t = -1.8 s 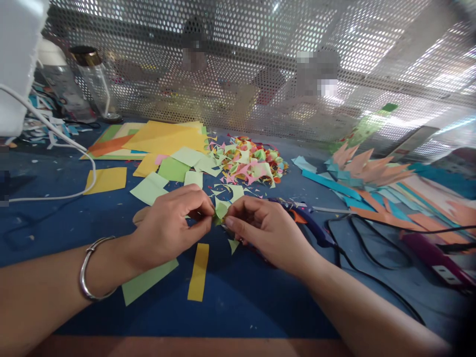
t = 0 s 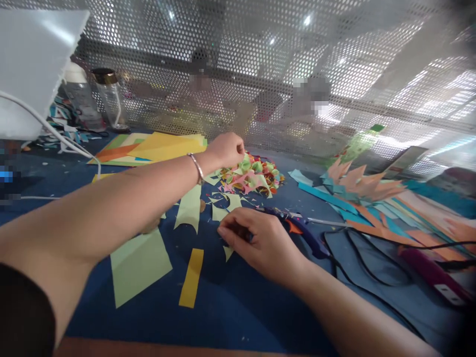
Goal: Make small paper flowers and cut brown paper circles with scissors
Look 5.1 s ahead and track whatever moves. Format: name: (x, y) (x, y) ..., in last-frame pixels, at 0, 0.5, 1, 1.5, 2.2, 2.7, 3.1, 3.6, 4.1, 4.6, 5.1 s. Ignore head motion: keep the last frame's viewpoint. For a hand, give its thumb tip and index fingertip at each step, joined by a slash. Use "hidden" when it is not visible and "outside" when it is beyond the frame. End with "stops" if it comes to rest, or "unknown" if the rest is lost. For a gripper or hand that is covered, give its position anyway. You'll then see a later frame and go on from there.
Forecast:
light green paper with curved cutouts: (230, 204) (230, 204) (230, 204) (230, 204) (231, 215) (232, 214) (233, 213) (231, 197) (236, 202) (207, 174) (203, 177)
thin blue pen-like tool: hidden hidden hidden hidden (274, 250) (278, 247) (268, 248) (258, 252) stops
left hand: (240, 159)/(242, 159) (206, 239)/(211, 238) (217, 216)/(216, 206) (219, 217)/(216, 207) (221, 217)/(215, 210) (220, 217)/(216, 210) (219, 216)/(219, 209) (218, 192)/(215, 194) (230, 201)/(231, 198) (204, 174)/(203, 175) (205, 179)/(201, 178)
right hand: (223, 228)/(224, 236) (237, 213)/(239, 220) (230, 240)/(242, 249) (247, 228)/(252, 232) (267, 239)/(276, 247) (271, 239)/(277, 244) (260, 236)/(266, 240) (247, 228)/(251, 230) (235, 210)/(245, 224) (214, 215)/(214, 211) (203, 211)/(206, 208)

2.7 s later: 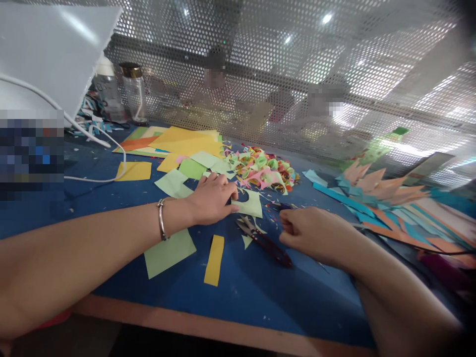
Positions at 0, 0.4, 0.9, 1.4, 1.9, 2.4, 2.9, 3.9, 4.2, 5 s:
light green paper with curved cutouts: (251, 205) (251, 204) (254, 187) (260, 191) (228, 165) (224, 168) (242, 186) (239, 190) (250, 187) (243, 178)
brown paper circle: (221, 196) (221, 196) (221, 196) (221, 196) (221, 196) (223, 194) (247, 190) (245, 201) (246, 196) (240, 186)
thin blue pen-like tool: (298, 238) (288, 237) (278, 240) stops
left hand: (238, 208)/(233, 201) (237, 207)/(237, 201) (240, 182)/(238, 184) (254, 190)/(253, 188) (224, 165)/(223, 167) (225, 170)/(222, 170) (240, 180)/(241, 185) (253, 205)/(252, 201) (252, 201)/(253, 195) (243, 190)/(240, 181)
right hand: (288, 231)/(295, 236) (277, 228)/(284, 232) (266, 219)/(269, 221) (258, 198)/(266, 214) (233, 205)/(232, 202) (221, 201)/(224, 198) (252, 189)/(257, 194) (249, 199)/(251, 201) (250, 193)/(259, 178) (256, 235)/(264, 236)

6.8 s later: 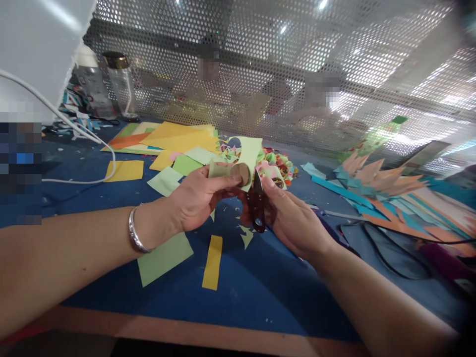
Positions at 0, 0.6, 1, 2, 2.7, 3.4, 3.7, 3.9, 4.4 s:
dark red-handled scissors: (257, 200) (261, 194) stops
left hand: (254, 176)/(247, 182) (247, 177)/(236, 170) (251, 182)/(237, 173) (251, 183)/(231, 174) (250, 182)/(236, 174) (249, 180)/(231, 162) (248, 180)/(230, 159) (245, 180)/(228, 157) (240, 181)/(226, 157)
right hand: (261, 178)/(242, 199) (259, 177)/(251, 196) (260, 176)/(263, 199) (261, 175)/(262, 197) (260, 175)/(261, 198) (259, 177)/(262, 201) stops

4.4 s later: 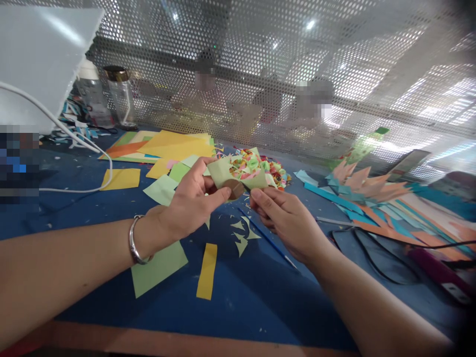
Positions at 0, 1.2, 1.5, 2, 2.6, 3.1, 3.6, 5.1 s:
light green paper with curved cutouts: (237, 177) (238, 181) (231, 177) (236, 182) (223, 176) (238, 189) (241, 182) (245, 185)
brown paper circle: (233, 189) (235, 196) (231, 192) (236, 198) (228, 193) (234, 205) (238, 197) (238, 202)
dark red-handled scissors: (256, 201) (254, 204) (254, 202) (254, 205) (258, 200) (261, 201) (267, 195) (256, 202)
left hand: (234, 190)/(221, 167) (240, 199)/(227, 172) (234, 193)/(224, 169) (240, 201)/(230, 176) (234, 194)/(222, 169) (244, 206)/(235, 175) (246, 200)/(236, 196) (248, 208)/(237, 206)
right hand: (250, 189)/(254, 211) (247, 193)/(255, 215) (248, 192)/(254, 214) (247, 194)/(253, 217) (252, 190)/(256, 211) (239, 206)/(248, 210) (246, 199)/(246, 200) (248, 192)/(255, 220)

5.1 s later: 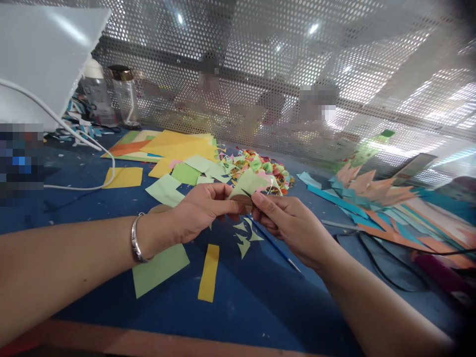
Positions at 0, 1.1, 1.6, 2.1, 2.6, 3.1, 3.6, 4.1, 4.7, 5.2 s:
brown paper circle: (242, 202) (242, 201) (237, 202) (237, 201) (240, 201) (240, 195) (231, 186) (230, 185) (238, 194) (242, 198)
dark red-handled scissors: (260, 203) (258, 205) (257, 206) (265, 203) (267, 200) (268, 198) (258, 197) (256, 197) (257, 202) (257, 203)
left hand: (252, 209)/(240, 206) (247, 207)/(240, 204) (244, 206)/(239, 205) (244, 205)/(241, 201) (249, 209)/(240, 191) (254, 198)/(244, 198) (244, 187)/(237, 190) (246, 187)/(236, 191) (251, 194)/(240, 201) (256, 201)/(246, 207)
right hand: (252, 192)/(258, 222) (252, 193)/(261, 222) (250, 196)/(265, 225) (241, 208)/(250, 212) (243, 207)/(247, 205) (245, 203)/(250, 207) (255, 189)/(248, 210) (252, 193)/(250, 212) (252, 193)/(252, 213) (251, 196)/(255, 218)

